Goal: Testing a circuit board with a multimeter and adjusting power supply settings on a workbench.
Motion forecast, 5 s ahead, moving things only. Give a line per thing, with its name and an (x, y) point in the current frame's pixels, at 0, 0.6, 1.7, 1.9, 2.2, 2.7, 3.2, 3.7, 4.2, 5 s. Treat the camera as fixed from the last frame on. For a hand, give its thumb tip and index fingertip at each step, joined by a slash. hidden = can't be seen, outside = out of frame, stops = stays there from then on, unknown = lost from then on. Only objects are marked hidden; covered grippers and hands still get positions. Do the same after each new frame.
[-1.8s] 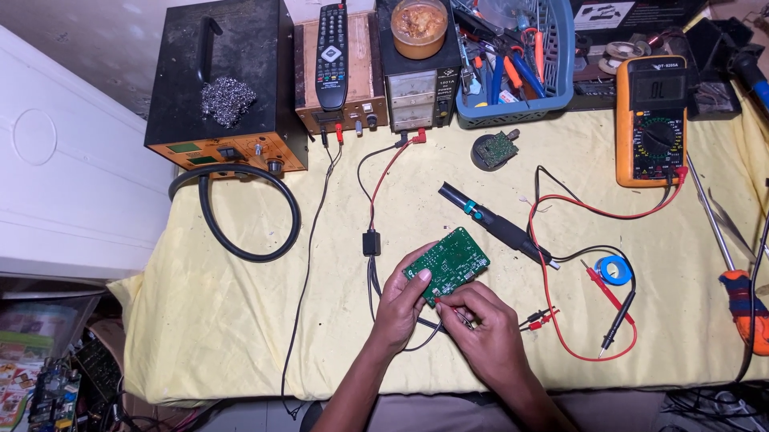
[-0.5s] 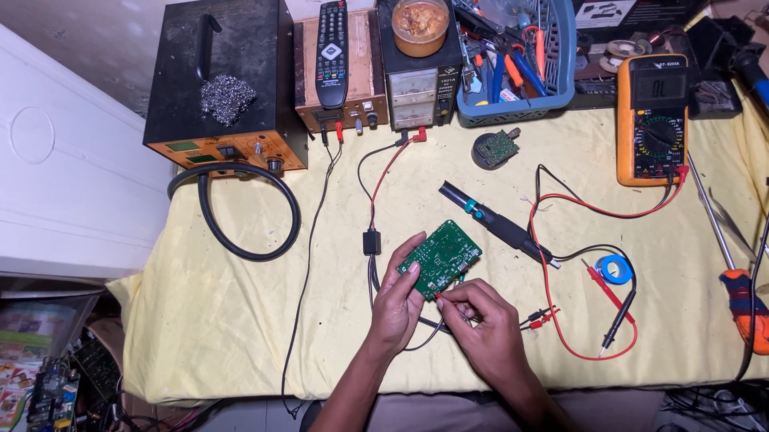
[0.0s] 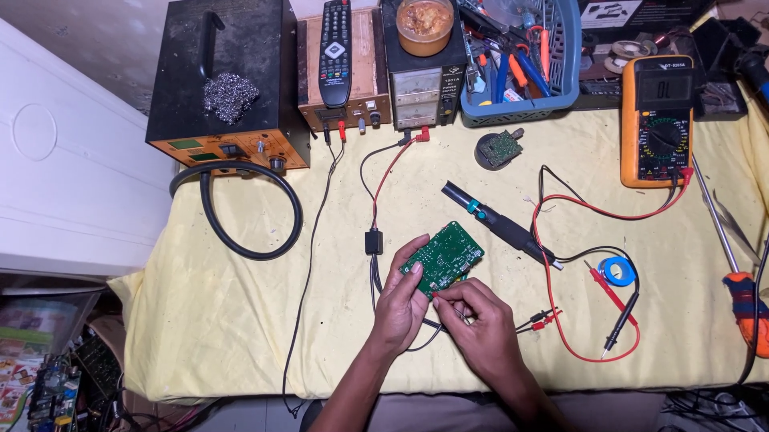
black test clip lead: (447, 304) (448, 303) (448, 303) (449, 303) (449, 304) (448, 303) (449, 303) (449, 303) (471, 295) (450, 305)
right hand: (438, 301)/(435, 300) (438, 299)/(436, 299) (437, 298)/(437, 300) (438, 298)/(438, 300) (438, 299)/(438, 301) (438, 299)/(437, 300) (439, 299)/(438, 300) (439, 301)/(437, 295) (477, 299)/(464, 287) (444, 308)/(438, 304)

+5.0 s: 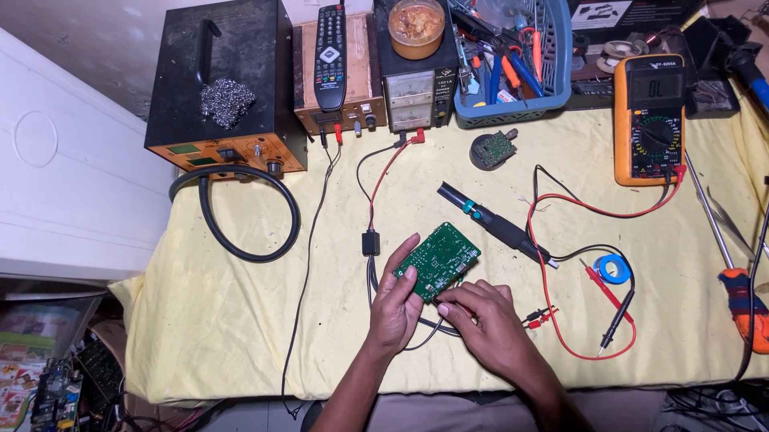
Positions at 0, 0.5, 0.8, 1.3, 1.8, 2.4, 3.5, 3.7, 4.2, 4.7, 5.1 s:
green circuit board: (437, 262) (436, 259) (427, 256) (415, 248) (457, 266) (454, 270) stops
black test clip lead: (447, 305) (446, 305) (446, 304) (495, 304) (499, 298) stops
left hand: (414, 269)/(418, 237) (416, 269)/(418, 238) (406, 265)/(406, 234) (402, 260)/(391, 227) (431, 285)/(468, 277) (446, 311)/(472, 284) (451, 274)/(458, 254) (453, 275)/(463, 258) (459, 260)/(459, 228) (476, 162)/(456, 133) unknown
right hand: (441, 308)/(436, 305) (441, 307)/(438, 308) (446, 305)/(443, 305) (496, 312)/(491, 310) (504, 306)/(497, 304) stops

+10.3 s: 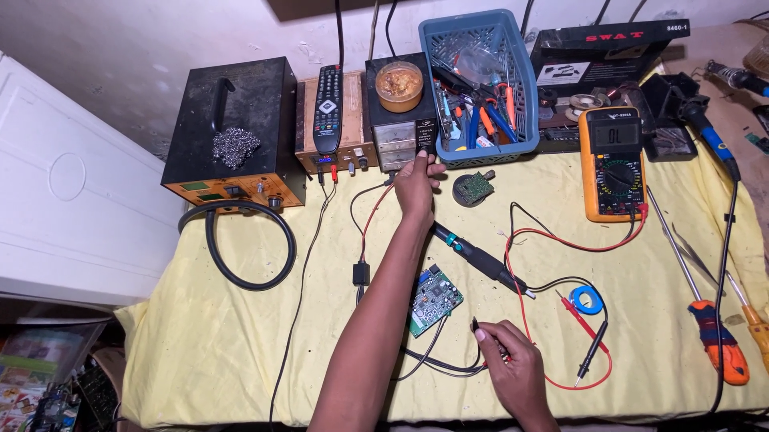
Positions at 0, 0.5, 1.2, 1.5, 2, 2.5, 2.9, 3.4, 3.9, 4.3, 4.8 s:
left hand: (423, 151)/(436, 158) (424, 152)/(439, 156) (418, 156)/(430, 160) (417, 175)/(426, 171) (424, 179)/(428, 167) (426, 176)/(427, 168) (425, 174)/(427, 167) (425, 172)/(429, 167) (429, 149)/(436, 155) (426, 150)/(434, 156) (422, 152)/(437, 153)

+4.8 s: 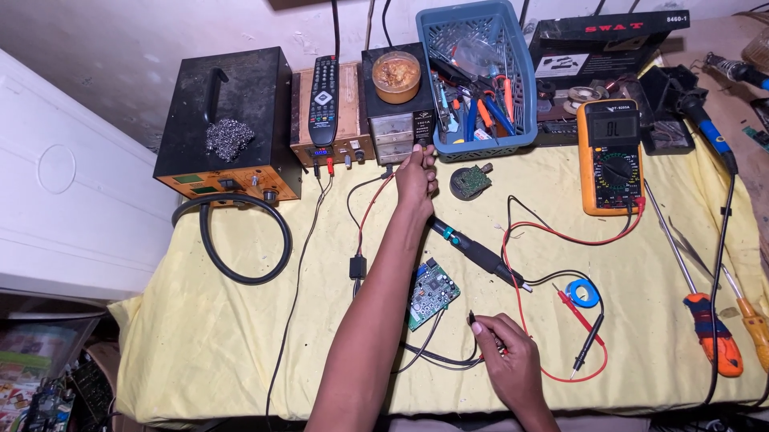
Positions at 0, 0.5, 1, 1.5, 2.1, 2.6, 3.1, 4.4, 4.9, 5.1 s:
left hand: (418, 144)/(433, 146) (423, 141)/(427, 154) (421, 143)/(431, 148) (424, 169)/(423, 172) (403, 189)/(420, 161) (415, 187)/(420, 158) (415, 189)/(421, 158) (417, 187)/(422, 156) (421, 183)/(423, 164) (420, 182)/(419, 177)

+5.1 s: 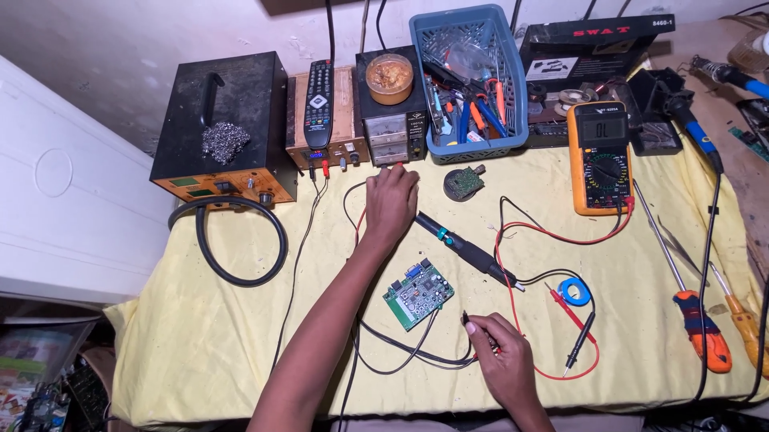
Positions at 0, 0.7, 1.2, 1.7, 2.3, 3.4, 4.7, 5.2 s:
left hand: (413, 185)/(412, 179) (415, 161)/(357, 133) (419, 158)/(357, 132) (418, 157)/(359, 133) (378, 183)/(363, 155) (338, 167)/(352, 174) (345, 168)/(344, 174) (340, 165)/(349, 176)

